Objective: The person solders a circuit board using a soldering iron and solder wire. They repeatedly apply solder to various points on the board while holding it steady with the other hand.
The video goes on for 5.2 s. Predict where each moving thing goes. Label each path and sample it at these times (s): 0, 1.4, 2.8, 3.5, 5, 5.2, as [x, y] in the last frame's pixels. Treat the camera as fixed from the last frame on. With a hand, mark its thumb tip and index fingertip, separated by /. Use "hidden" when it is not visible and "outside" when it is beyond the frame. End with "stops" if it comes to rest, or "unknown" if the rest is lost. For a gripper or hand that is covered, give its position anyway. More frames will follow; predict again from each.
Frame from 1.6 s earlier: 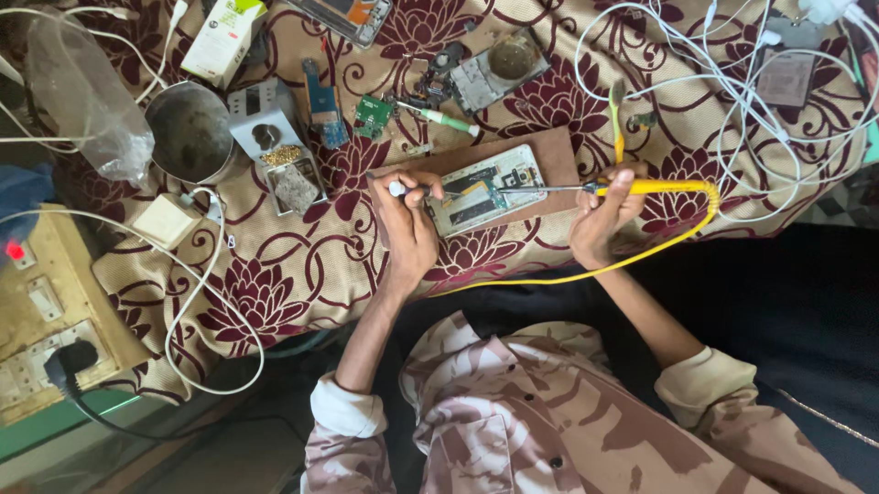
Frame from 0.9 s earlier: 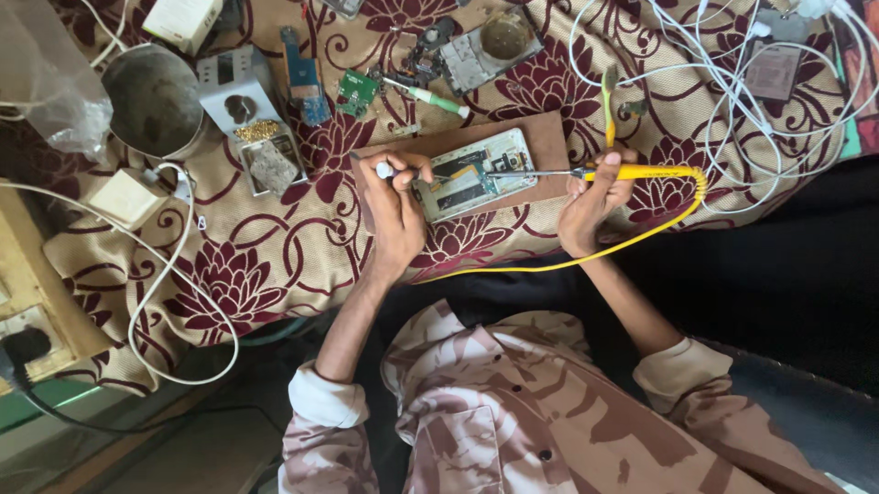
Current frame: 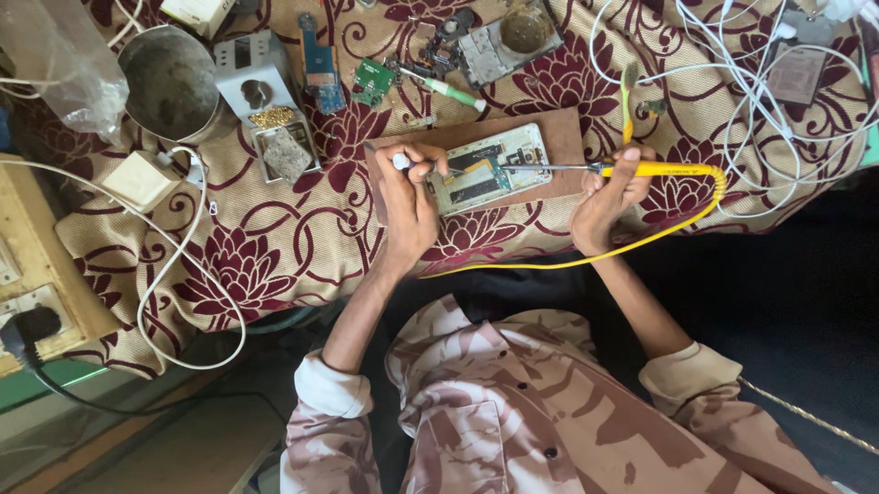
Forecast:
right hand: [637, 153]/[622, 161] [637, 161]/[621, 168] [654, 165]/[650, 156] [627, 160]/[626, 155] [633, 156]/[636, 154] [632, 156]/[636, 157]

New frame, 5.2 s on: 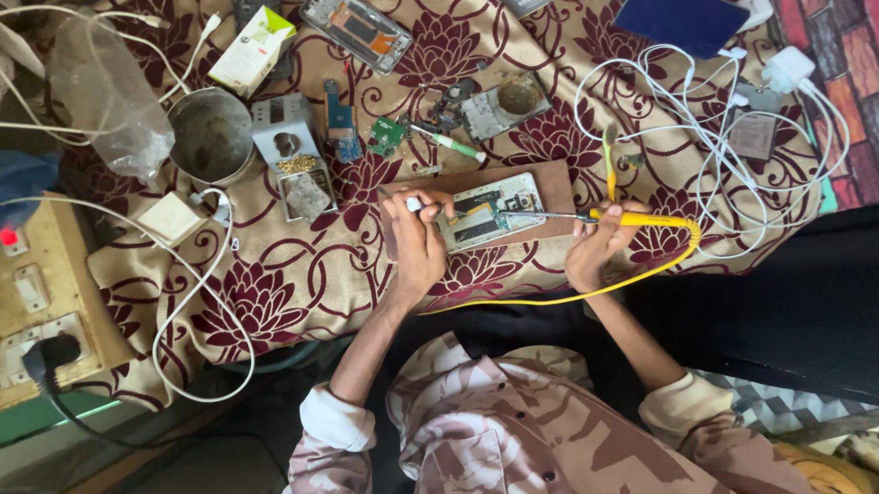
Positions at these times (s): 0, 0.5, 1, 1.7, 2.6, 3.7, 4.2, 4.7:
right hand: [617, 203]/[621, 204] [605, 217]/[612, 214] [633, 201]/[636, 189] [617, 200]/[618, 194] [627, 197]/[623, 197] stops

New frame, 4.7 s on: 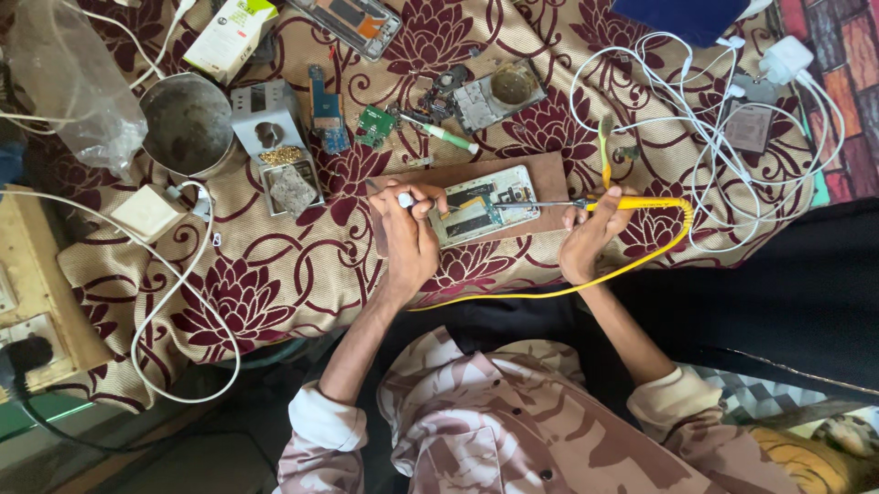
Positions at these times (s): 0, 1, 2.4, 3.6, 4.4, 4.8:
left hand: [418, 214]/[420, 196] [418, 213]/[418, 194] [427, 207]/[425, 200] stops
right hand: [620, 189]/[612, 187] [620, 189]/[616, 188] [623, 207]/[621, 198] [611, 205]/[606, 202] stops

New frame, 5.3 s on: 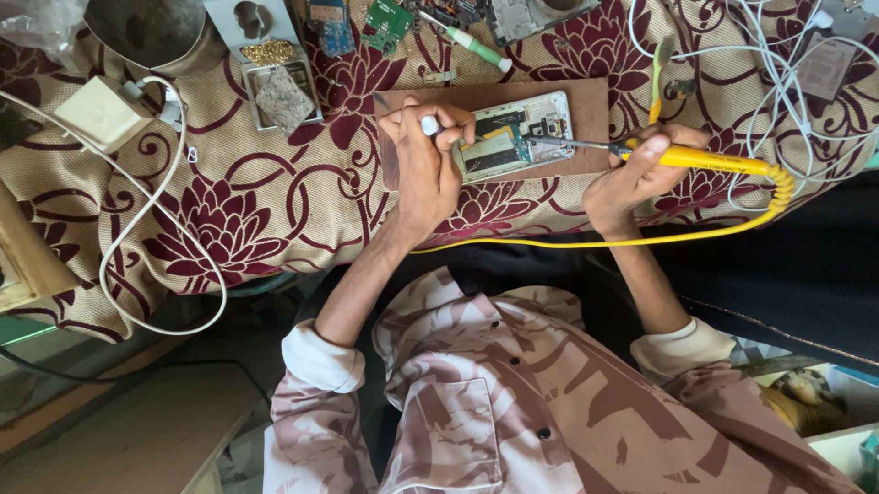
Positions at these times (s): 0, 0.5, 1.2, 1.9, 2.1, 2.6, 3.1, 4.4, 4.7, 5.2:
yellow soldering iron: [637, 150] [629, 144] [706, 109] outside outside outside [677, 81] [636, 162] [633, 164] [643, 166]
small screwdriver with white cap: [433, 128] [431, 126] [431, 127] [432, 124] [434, 122] [434, 119] [422, 110] [427, 143] [428, 159] [448, 127]
left hand: [446, 130]/[441, 116] [446, 126]/[445, 123] [443, 132]/[443, 114] [445, 135]/[442, 118] [448, 128]/[447, 120] [447, 124]/[448, 119] [425, 111]/[440, 109] [441, 136]/[438, 131] [444, 150]/[439, 141] [464, 139]/[454, 119]
right hand: [662, 141]/[650, 137] [649, 124]/[640, 134] [728, 106]/[723, 106] outside outside outside [668, 89]/[676, 67] [651, 182]/[649, 156] [648, 178]/[647, 161] [656, 185]/[658, 164]

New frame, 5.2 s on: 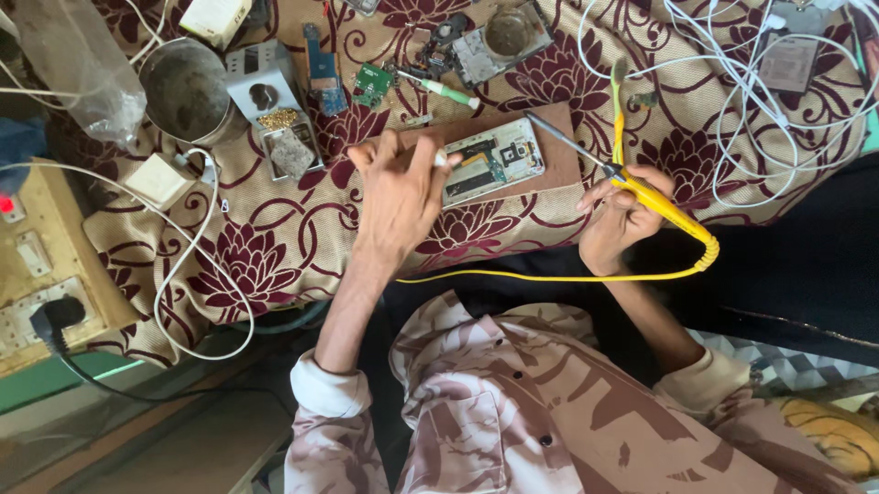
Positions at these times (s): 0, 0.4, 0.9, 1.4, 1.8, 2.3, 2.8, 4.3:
yellow soldering iron: [615, 174] [617, 176] [619, 178] [618, 177] [611, 175] [613, 176] [599, 188] [611, 169]
small screwdriver with white cap: [429, 161] [404, 179] [408, 172] [400, 171] [398, 130] [434, 135] [414, 141] [446, 155]
left hand: [444, 169]/[433, 153] [425, 176]/[447, 155] [421, 180]/[432, 185] [419, 159]/[436, 142] [424, 130]/[403, 116] [443, 140]/[450, 134] [420, 135]/[425, 137] [459, 154]/[460, 154]
right hand: [628, 191]/[632, 171] [622, 193]/[630, 175] [623, 197]/[629, 172] [622, 195]/[631, 174] [616, 193]/[622, 169] [619, 197]/[625, 170] [613, 191]/[607, 180] [645, 167]/[624, 156]

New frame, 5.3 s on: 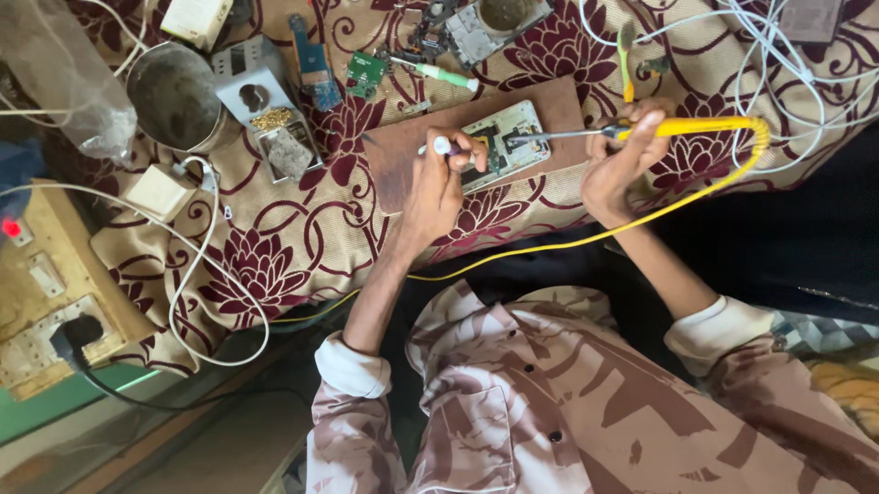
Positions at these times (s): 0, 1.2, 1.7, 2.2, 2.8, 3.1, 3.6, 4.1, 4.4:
yellow soldering iron: [626, 130] [610, 137] [619, 146] [599, 128] [608, 146] [611, 144] stops
left hand: [458, 148]/[462, 144] [454, 153]/[454, 152] [452, 157]/[455, 155] [452, 153]/[456, 149] [450, 164]/[455, 154] [451, 158]/[456, 153] [457, 156]/[457, 155] stops
right hand: [658, 117]/[638, 116] [631, 119]/[624, 116] [621, 143]/[622, 129] [610, 135]/[608, 117] [639, 130]/[614, 134] [636, 124]/[614, 130] [638, 127]/[614, 136] [636, 128]/[623, 137] [636, 127]/[623, 138]

